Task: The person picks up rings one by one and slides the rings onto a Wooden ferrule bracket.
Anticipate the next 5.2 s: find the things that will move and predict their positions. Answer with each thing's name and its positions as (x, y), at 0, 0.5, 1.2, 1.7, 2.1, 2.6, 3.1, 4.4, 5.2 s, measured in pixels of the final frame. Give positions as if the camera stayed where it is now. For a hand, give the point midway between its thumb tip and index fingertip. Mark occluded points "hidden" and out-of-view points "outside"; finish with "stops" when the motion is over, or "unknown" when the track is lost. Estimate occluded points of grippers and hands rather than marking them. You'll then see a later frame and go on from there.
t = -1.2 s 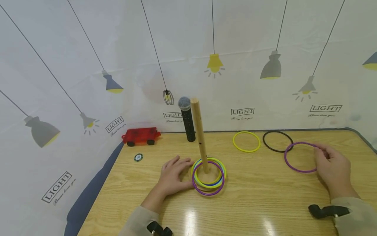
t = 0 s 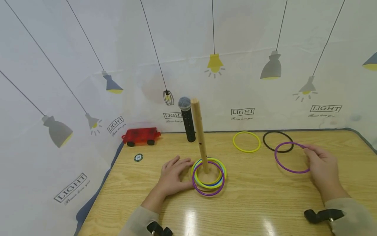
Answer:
purple plastic ring: (293, 157) (283, 155) (265, 151) (248, 138) (237, 122) (226, 107) (217, 104) (207, 115) (198, 139)
right hand: (297, 145) (287, 142) (271, 137) (254, 122) (244, 105) (234, 88) (224, 85) (212, 98) (202, 120)

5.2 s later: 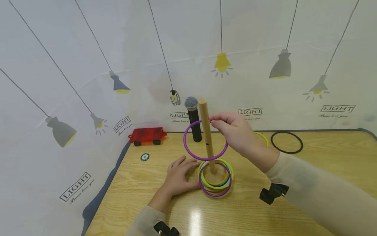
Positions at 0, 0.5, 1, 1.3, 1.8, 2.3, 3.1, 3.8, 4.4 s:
purple plastic ring: (206, 140) (209, 154) (214, 167) (214, 172) (216, 175) (215, 176) (221, 175) stops
right hand: (209, 121) (211, 135) (215, 147) (216, 152) (216, 158) (218, 161) (251, 147) (293, 144) (296, 146)

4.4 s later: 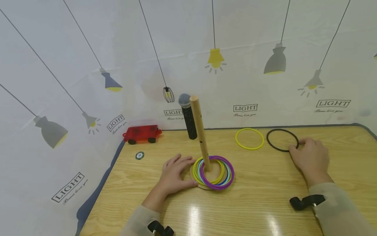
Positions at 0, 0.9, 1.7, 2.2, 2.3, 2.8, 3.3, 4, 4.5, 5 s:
black plastic ring: (283, 140) (293, 146) (299, 157) (292, 150) (290, 147) (289, 147) (286, 144) (273, 149) (263, 147) (250, 141)
right hand: (292, 142) (303, 147) (305, 150) (301, 140) (301, 139) (300, 140) (295, 138) (281, 140) (271, 136) (257, 128)

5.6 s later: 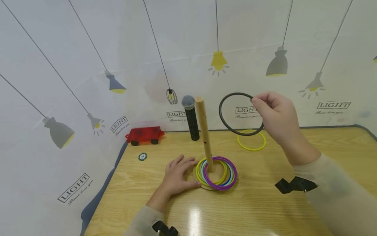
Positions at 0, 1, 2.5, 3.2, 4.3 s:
black plastic ring: (242, 114) (208, 117) (216, 155) (218, 166) (221, 170)
right hand: (250, 103) (219, 103) (221, 140) (224, 152) (229, 158)

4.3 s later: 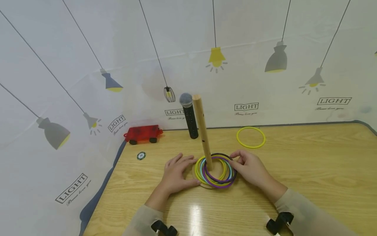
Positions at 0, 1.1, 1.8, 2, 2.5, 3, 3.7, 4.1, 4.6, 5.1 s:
yellow plastic ring: (251, 137) (251, 137) (257, 148) (258, 150) (258, 147) (255, 149) (251, 145) (244, 141) (237, 118) (220, 107)
right hand: (228, 157) (261, 139) (265, 142) (265, 143) (265, 138) (262, 135) (256, 132) (250, 127) (243, 104) (229, 91)

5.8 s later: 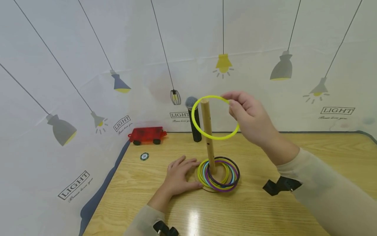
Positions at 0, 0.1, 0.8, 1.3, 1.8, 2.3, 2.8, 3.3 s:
yellow plastic ring: (216, 117) (215, 118) (217, 141) (218, 151) (220, 159) (222, 167) (224, 170) (223, 172)
right hand: (225, 102) (224, 104) (220, 126) (222, 135) (224, 143) (227, 152) (230, 158) (232, 161)

